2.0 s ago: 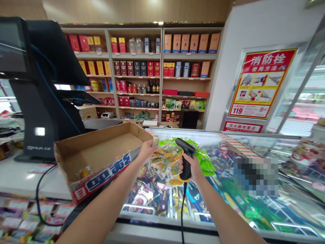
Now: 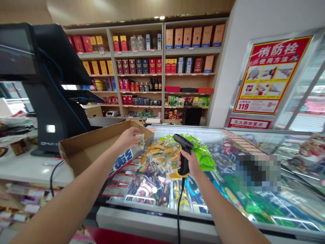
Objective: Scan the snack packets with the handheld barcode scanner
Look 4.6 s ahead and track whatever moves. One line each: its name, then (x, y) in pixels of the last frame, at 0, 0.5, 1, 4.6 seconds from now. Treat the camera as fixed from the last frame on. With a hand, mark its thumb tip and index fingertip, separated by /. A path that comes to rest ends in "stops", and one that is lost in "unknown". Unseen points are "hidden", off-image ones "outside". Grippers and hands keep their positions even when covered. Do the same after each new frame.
black handheld barcode scanner: (184, 153) (181, 156) (177, 160) (186, 152)
clear yellow snack packet: (140, 140) (151, 143) (159, 143) hidden
left hand: (142, 139)/(140, 132) (156, 145)/(153, 140) (161, 149)/(163, 143) (144, 135)/(142, 136)
right hand: (181, 150)/(180, 150) (177, 154)/(175, 155) (173, 159)/(172, 160) (183, 149)/(181, 149)

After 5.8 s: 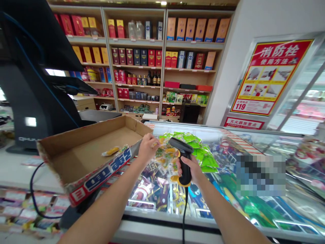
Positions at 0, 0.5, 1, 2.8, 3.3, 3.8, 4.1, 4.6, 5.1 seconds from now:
black handheld barcode scanner: (184, 159) (183, 161) (182, 161) (188, 154) (187, 155) (187, 155) (187, 155) (182, 162) (180, 163)
clear yellow snack packet: (111, 152) (111, 152) (111, 152) hidden hidden hidden (158, 135) (152, 143) (153, 143)
left hand: (159, 144)/(159, 145) (158, 141)/(154, 138) (158, 141)/(156, 136) unknown
right hand: (180, 156)/(177, 155) (179, 159)/(176, 158) (178, 159)/(176, 159) (185, 151)/(182, 151) (184, 152)/(182, 152) (184, 153)/(181, 152) (183, 153)/(180, 152) (175, 166)/(178, 167) (174, 170)/(177, 169)

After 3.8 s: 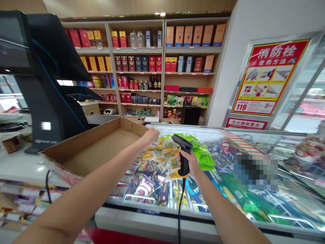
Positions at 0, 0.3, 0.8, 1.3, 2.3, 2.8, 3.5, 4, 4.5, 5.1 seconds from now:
black handheld barcode scanner: (184, 153) (183, 154) (178, 159) (177, 161) (182, 156) (183, 155) (182, 156) (180, 159) (177, 161) (177, 161)
clear yellow snack packet: hidden (157, 135) (151, 143) (153, 143) (158, 147) (145, 180) stops
clear yellow snack packet: (118, 155) (118, 155) (118, 155) (118, 155) (118, 155) (130, 144) (145, 129) (152, 138) stops
right hand: (180, 151)/(178, 151) (180, 151)/(178, 151) (172, 163)/(175, 164) (171, 166)/(174, 166) (176, 155)/(176, 155) (178, 153)/(176, 154) (177, 154)/(176, 154) (175, 158)/(173, 158) (172, 160)/(171, 160) (172, 161)/(171, 162)

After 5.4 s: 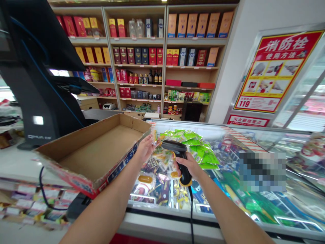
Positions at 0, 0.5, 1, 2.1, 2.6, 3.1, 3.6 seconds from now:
clear yellow snack packet: hidden hidden hidden (154, 136) (158, 145) stops
left hand: (155, 138)/(154, 136) (153, 137)/(151, 134) (134, 129)/(133, 134) (157, 145)/(156, 131) (159, 150)/(159, 139) (159, 149)/(159, 140) (157, 151)/(159, 142)
right hand: (175, 158)/(174, 159) (179, 153)/(176, 154) (179, 153)/(177, 153) (180, 153)/(177, 152) (176, 157)/(174, 156) stops

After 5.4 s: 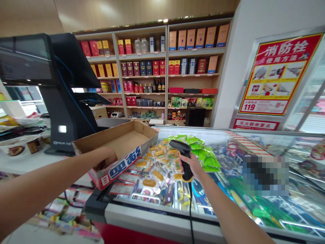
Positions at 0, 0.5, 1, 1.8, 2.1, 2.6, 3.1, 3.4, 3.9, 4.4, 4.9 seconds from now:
black handheld barcode scanner: (184, 157) (185, 158) (185, 156) (188, 167) (187, 160) (178, 155) (179, 154) (177, 156) (175, 159) (175, 157) (178, 155)
clear yellow snack packet: hidden hidden hidden hidden hidden (161, 146) (156, 141) (156, 141) (153, 140) (152, 137) (140, 144)
right hand: (179, 156)/(178, 156) (179, 156)/(179, 157) (180, 153)/(179, 154) (181, 162)/(182, 164) (180, 155)/(181, 157) (172, 152)/(173, 152) (174, 151)/(174, 151) (171, 155)/(172, 155) (169, 158)/(171, 160) (169, 157)/(171, 158) (171, 154)/(173, 156)

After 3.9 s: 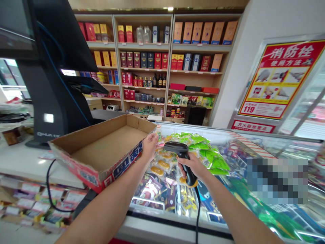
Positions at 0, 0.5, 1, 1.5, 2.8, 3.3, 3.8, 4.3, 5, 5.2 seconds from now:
black handheld barcode scanner: (183, 159) (184, 158) (187, 155) (187, 155) (188, 154) (186, 156) (164, 155) (187, 150) (182, 154) (182, 155)
clear yellow snack packet: (157, 136) (156, 134) (142, 140) (127, 148) stops
clear yellow snack packet: hidden hidden hidden (166, 145) (163, 140) (162, 138) (144, 145) (117, 155) stops
left hand: (161, 135)/(158, 135) (160, 134)/(157, 131) (137, 130)/(135, 119) (163, 148)/(168, 145) (168, 142)/(165, 135) (164, 139)/(163, 132) (128, 127)/(119, 116) (154, 151)/(158, 148) (154, 149)/(154, 148) (155, 142)/(156, 140)
right hand: (177, 159)/(178, 160) (177, 157)/(179, 159) (181, 154)/(181, 156) (181, 153)/(180, 154) (182, 153)/(181, 156) (179, 154)/(179, 156) (160, 152)/(158, 152) (180, 146)/(181, 149) (175, 151)/(176, 152) (175, 153)/(175, 153)

